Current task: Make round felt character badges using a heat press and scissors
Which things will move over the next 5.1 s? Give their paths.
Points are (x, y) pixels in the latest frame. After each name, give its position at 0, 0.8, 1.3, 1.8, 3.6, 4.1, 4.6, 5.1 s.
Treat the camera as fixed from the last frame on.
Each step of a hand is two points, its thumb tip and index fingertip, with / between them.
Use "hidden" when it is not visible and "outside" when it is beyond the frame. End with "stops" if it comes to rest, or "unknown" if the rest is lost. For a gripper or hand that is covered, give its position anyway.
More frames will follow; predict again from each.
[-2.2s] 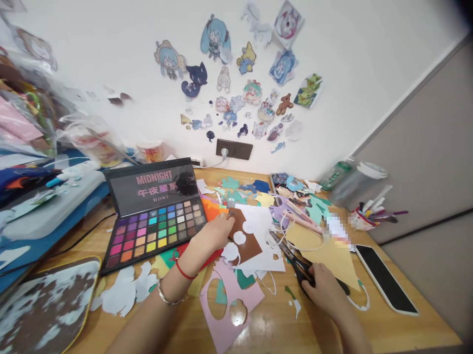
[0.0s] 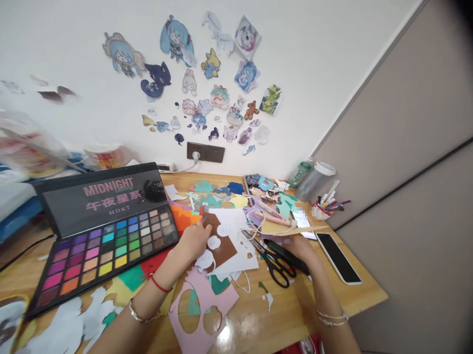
black-handled scissors: (271, 258) (271, 258) (271, 258) (271, 258) (271, 258) (271, 258) (271, 258) (262, 264)
tan-yellow craft sheet: hidden (289, 215) (292, 224) (294, 232) (279, 246) stops
white paper scrap: hidden hidden (290, 244) (292, 242) (296, 225) (280, 231) stops
left hand: (203, 239)/(206, 232) (202, 239)/(207, 231) (202, 238)/(207, 231) (203, 237)/(207, 231) (205, 245)/(207, 242) (225, 235)/(222, 219) (220, 237)/(227, 229) (231, 236)/(229, 226)

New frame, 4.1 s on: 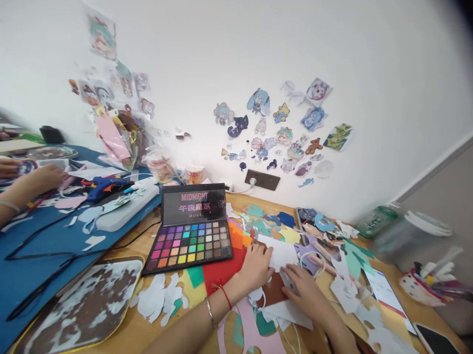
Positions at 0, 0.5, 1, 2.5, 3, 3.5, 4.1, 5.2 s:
black-handled scissors: (331, 316) (331, 316) (328, 338) hidden hidden (428, 286) (394, 211) (423, 195)
white sheet with Hello Kitty prints: (283, 264) (283, 264) (283, 264) (283, 264) (283, 264) (283, 264) (292, 245) hidden
left hand: (274, 269)/(272, 249) (269, 269)/(277, 263) (281, 272)/(279, 260) (262, 253)/(269, 253) (262, 252)/(262, 251) (267, 247)/(267, 237) (267, 215)/(270, 216) unknown
right hand: (286, 286)/(282, 268) (302, 311)/(297, 289) (330, 333)/(321, 322) unknown

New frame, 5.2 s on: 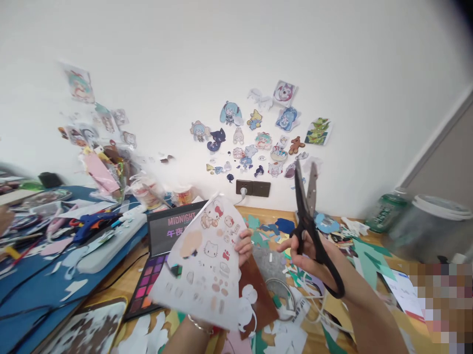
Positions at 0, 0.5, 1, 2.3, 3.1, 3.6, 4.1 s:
black-handled scissors: (307, 224) (280, 235) (295, 237) (300, 240) (292, 238) (282, 238) (282, 239)
white sheet with Hello Kitty prints: hidden hidden (260, 287) (275, 297) (277, 303) (284, 312) (280, 310)
right hand: (293, 254)/(294, 252) (276, 248)/(283, 245) (294, 252)/(298, 250) (302, 257)/(308, 253) (295, 252)/(302, 251) (280, 252)/(283, 250) (277, 256)/(282, 252)

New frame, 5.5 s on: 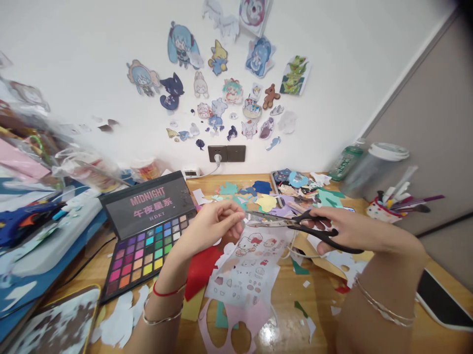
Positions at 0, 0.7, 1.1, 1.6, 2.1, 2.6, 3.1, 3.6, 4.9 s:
black-handled scissors: (297, 223) (298, 230) (309, 230) (303, 222) (291, 218) (279, 214) (279, 216) (280, 218) (278, 214)
white sheet with Hello Kitty prints: (249, 264) (244, 264) (244, 257) (238, 263) (245, 268) (240, 256) (225, 270) (218, 297) (211, 302)
left hand: (247, 215)/(244, 222) (245, 221)/(241, 230) (237, 210)/(233, 217) (244, 221)/(240, 231) (236, 221)/(234, 229) (191, 222)/(197, 232) (177, 219)/(177, 242) (188, 215)/(177, 242) (166, 211)/(197, 233)
right hand: (316, 249)/(310, 225) (310, 248)/(313, 236) (326, 250)/(319, 251) (333, 251)/(314, 251) unknown

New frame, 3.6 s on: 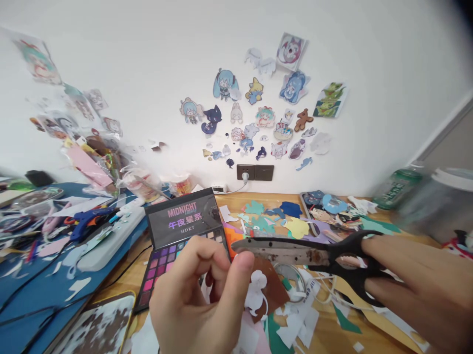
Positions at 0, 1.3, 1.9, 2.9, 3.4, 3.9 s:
black-handled scissors: (327, 257) (323, 251) (323, 257) (355, 284) (290, 298) (263, 296)
white sheet with Hello Kitty prints: (245, 336) (237, 342) stops
left hand: (242, 248)/(233, 276) (224, 242)/(249, 268) (231, 231)/(239, 237) (298, 308)/(300, 282) (183, 206)/(182, 207) (238, 197)/(238, 198)
right hand: (371, 259)/(373, 271) (366, 260)/(365, 267) (335, 306)/(341, 295) (360, 337)/(394, 344) outside/(278, 349) outside/(247, 349)

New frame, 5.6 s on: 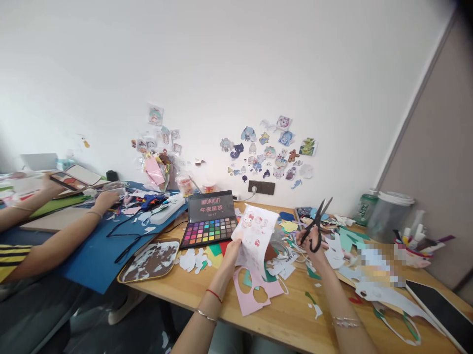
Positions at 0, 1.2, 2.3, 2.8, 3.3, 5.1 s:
black-handled scissors: (316, 222) (286, 245) (285, 248) (284, 246) (284, 247) (332, 286)
white sheet with Hello Kitty prints: (255, 239) (251, 230) (250, 231) (251, 233) (252, 233) (257, 260)
left hand: (241, 237)/(245, 241) (236, 236)/(239, 236) (236, 237)/(238, 237) (237, 238)/(239, 239) (236, 238)/(238, 239) (240, 256)/(239, 253)
right hand: (308, 228)/(304, 235) (280, 248)/(284, 256) (278, 251)/(283, 258) (278, 251)/(281, 258) (277, 251)/(281, 259) (345, 307)/(352, 309)

